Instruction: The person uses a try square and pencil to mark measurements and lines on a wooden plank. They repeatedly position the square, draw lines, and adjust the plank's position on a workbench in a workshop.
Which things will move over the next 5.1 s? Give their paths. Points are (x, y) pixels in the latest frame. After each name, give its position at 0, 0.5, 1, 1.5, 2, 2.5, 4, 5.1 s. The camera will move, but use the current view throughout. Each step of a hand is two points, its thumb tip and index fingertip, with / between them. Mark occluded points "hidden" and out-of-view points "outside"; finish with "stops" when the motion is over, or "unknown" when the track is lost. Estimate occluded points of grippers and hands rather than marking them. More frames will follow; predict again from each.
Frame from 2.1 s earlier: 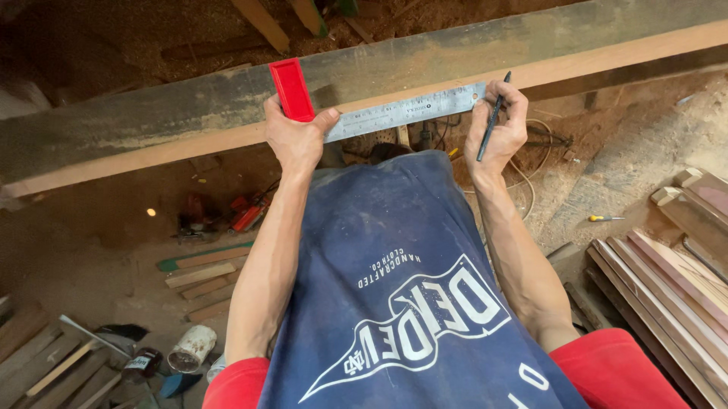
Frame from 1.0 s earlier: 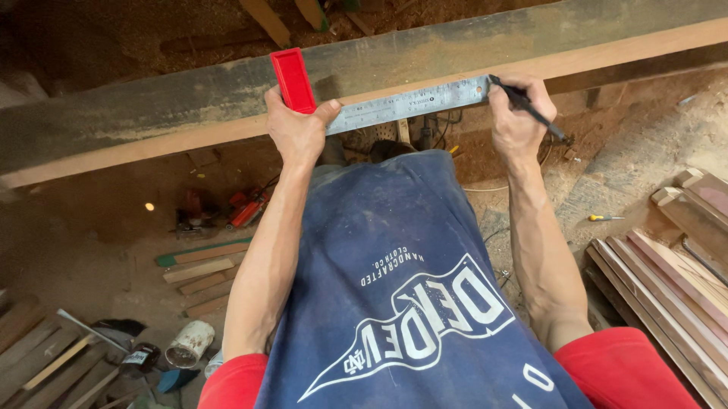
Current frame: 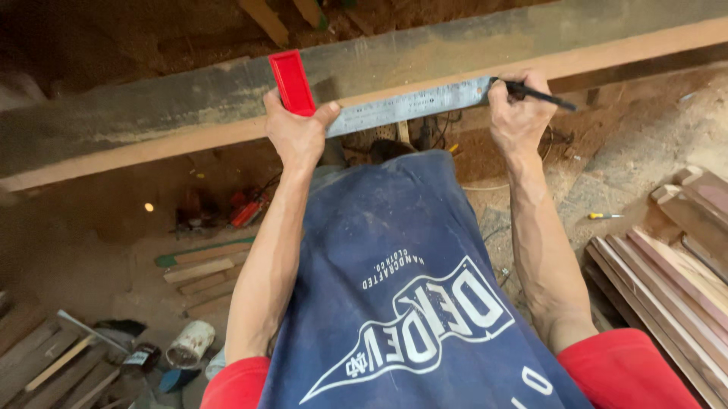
try square with red handle: (372, 114) (368, 119) (282, 158) (283, 160) (286, 162) (285, 166) (279, 172) (297, 145)
black pencil: (533, 93) (552, 89) (522, 108) (465, 99) (464, 100) (404, 115) (411, 124) (358, 195)
left hand: (335, 105)/(292, 89) (329, 111)/(287, 95) (241, 155)/(203, 136) (247, 157)/(208, 143) (251, 157)/(211, 144) (250, 158)/(211, 145) (236, 155)/(210, 145) (269, 120)/(273, 102)
right hand: (502, 81)/(507, 82) (516, 73)/(519, 71) (488, 92)/(491, 91) (427, 94)/(431, 94) (427, 99)/(430, 98) (376, 130)/(379, 124) (375, 116)/(373, 109) (357, 164)/(355, 158)

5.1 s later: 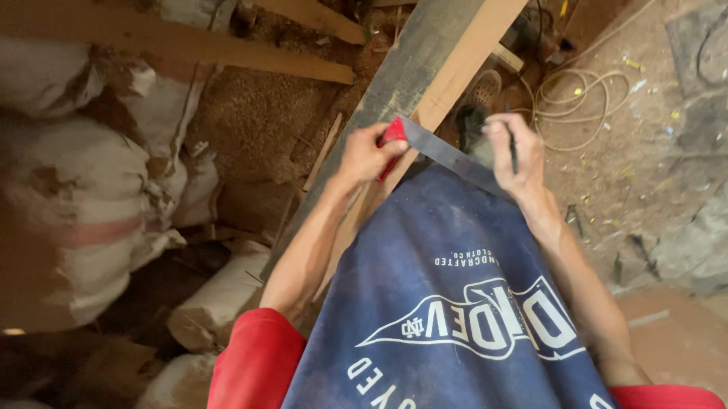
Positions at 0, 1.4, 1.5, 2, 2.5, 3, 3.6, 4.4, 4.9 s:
try square with red handle: (432, 147) (425, 122) (425, 125) (448, 101) (495, 37) (491, 25) (490, 14) (486, 5) (424, 39)
black pencil: (513, 151) (464, 133) (466, 134) (518, 128) (547, 90) (554, 58) (533, 23) (521, 18) (458, 30)
left hand: (402, 143)/(395, 129) (404, 123)/(392, 107) (405, 123)/(393, 107) (421, 96)/(409, 80) (462, 33)/(447, 15) (460, 27)/(443, 10) (463, 19)/(443, 3) (465, 13)/outside (399, 57)/(391, 48)
right hand: (495, 125)/(490, 122) (447, 124)/(449, 118) (447, 123)/(448, 117) (504, 115)/(502, 111) (532, 74)/(529, 71) (543, 44)/(539, 43) (518, 8)/(517, 7) (512, 3)/(512, 1) (429, 41)/(441, 27)

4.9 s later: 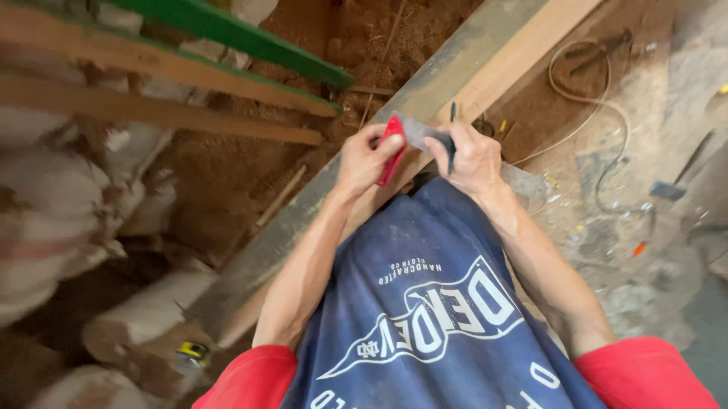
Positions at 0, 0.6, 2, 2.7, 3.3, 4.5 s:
try square with red handle: (423, 136) (332, 136) (246, 265) (238, 295) (242, 336) (242, 336)
black pencil: (452, 136) (365, 123) (272, 246) (267, 242) (384, 310) (399, 279)
left hand: (400, 142)/(394, 130) (292, 253)/(293, 230) (308, 279)/(283, 287) (303, 294)/(286, 293) (414, 320)/(401, 321) (471, 347)/(468, 344)
right hand: (427, 140)/(438, 131) (347, 139)/(354, 120) (271, 254)/(253, 243) (267, 251)/(241, 239) (379, 321)/(384, 309) (413, 283)/(411, 272)

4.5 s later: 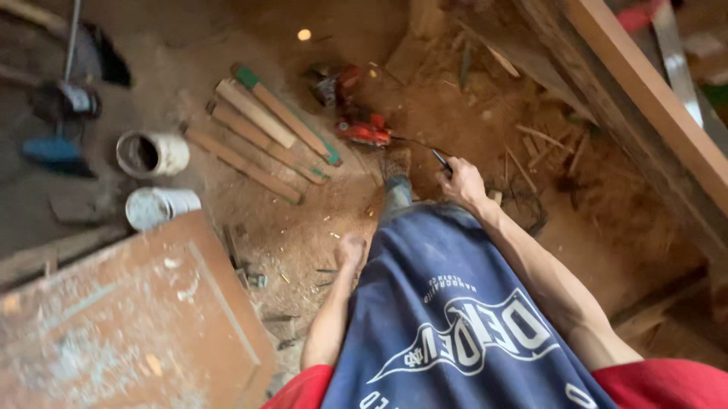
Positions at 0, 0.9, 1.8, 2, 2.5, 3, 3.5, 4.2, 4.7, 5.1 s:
black pencil: (441, 161) (517, 202) (461, 198) (401, 194) (287, 203) (246, 204) (356, 242) (398, 200) (599, 257) (601, 279)
short tenoned wooden plank with green edge: (243, 165) (243, 165) (243, 165) (243, 165) (243, 165) (207, 190) (289, 211) (355, 120) (444, 156) (461, 159)
left hand: (366, 233)/(361, 229) (392, 189)/(382, 185) (377, 244)/(369, 237) (360, 258)/(353, 253) (322, 309)/(322, 309) (340, 316)/(340, 319) (293, 216)/(297, 218) (341, 171)/(349, 144) (423, 154)/(446, 138) (455, 147)/(473, 142)
right hand: (441, 176)/(448, 173) (505, 207)/(509, 206) (454, 205)/(462, 200) (395, 206)/(405, 202) (286, 219)/(289, 202) (255, 222)/(255, 207) (353, 270)/(363, 252) (380, 201)/(394, 191) (593, 222)/(584, 244) (595, 252)/(592, 269)

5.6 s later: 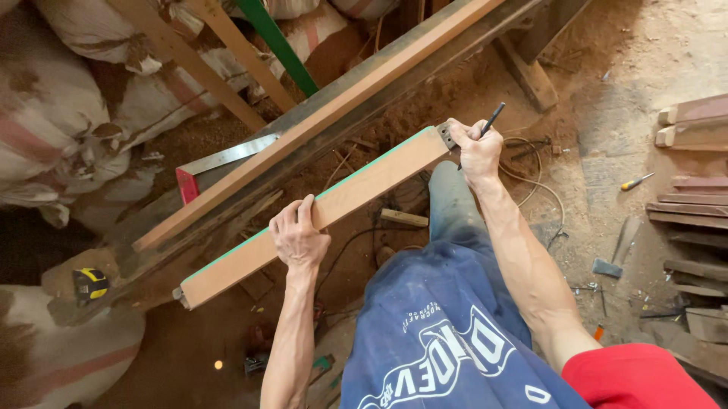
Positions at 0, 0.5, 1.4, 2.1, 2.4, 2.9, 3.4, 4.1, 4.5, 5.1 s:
black pencil: (488, 125) (485, 110) (433, 180) (481, 193) (516, 153) (523, 139) (524, 142) (530, 137) (532, 138) (523, 140)
short tenoned wooden plank with green edge: (318, 214) (315, 215) (346, 201) (373, 213) (382, 203) (377, 203) (367, 205) (362, 206) (364, 206) (372, 203)
left hand: (317, 226)/(311, 197) (331, 222)/(320, 188) (331, 215)/(334, 200) (388, 208)/(374, 191) (405, 193)/(387, 178) (437, 199)/(404, 172) (454, 183)/(438, 156) stops
right hand: (454, 127)/(472, 137) (451, 113)/(474, 128) (414, 177)/(429, 174) (482, 189)/(481, 178) (514, 153)/(522, 142) (517, 153)/(526, 135) (516, 157)/(530, 141) (516, 157)/(528, 138) (516, 153)/(541, 142) (512, 156)/(512, 136)

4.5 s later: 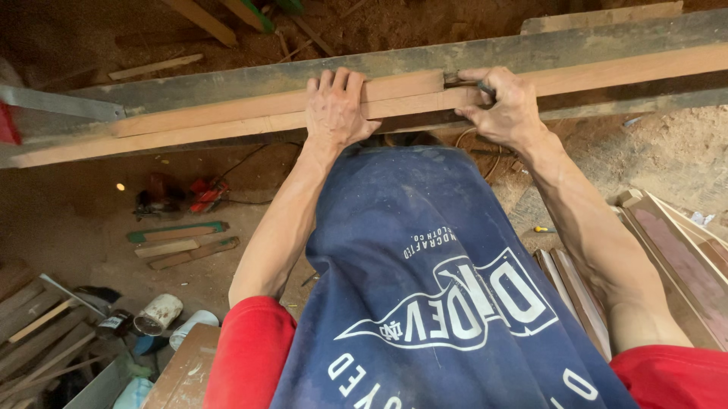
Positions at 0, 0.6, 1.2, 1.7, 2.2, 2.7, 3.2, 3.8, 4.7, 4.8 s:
black pencil: (486, 90) (475, 87) (497, 62) (419, 94) (409, 79) (405, 78) (403, 77) (380, 82) (428, 83) (428, 83)
short tenoned wooden plank with green edge: (287, 103) (289, 102) (299, 107) (344, 94) (372, 82) (369, 81) (366, 80) (357, 81) stops
left hand: (375, 123)/(358, 78) (376, 122)/(357, 82) (380, 122)/(358, 80) (349, 120)/(327, 89) (332, 113)/(312, 83) (330, 118)/(310, 83) (329, 117)/(310, 81) (328, 115)/(310, 81) (305, 114)/(274, 87) (221, 88)/(192, 83)
right hand: (461, 102)/(492, 101) (456, 104)/(462, 77) (474, 65)/(470, 59) (394, 92)/(397, 91) (379, 91)/(384, 85) (374, 90)/(379, 86) (374, 88)/(380, 84) (350, 92)/(357, 88) (413, 72)/(415, 65) (414, 79)/(417, 70)

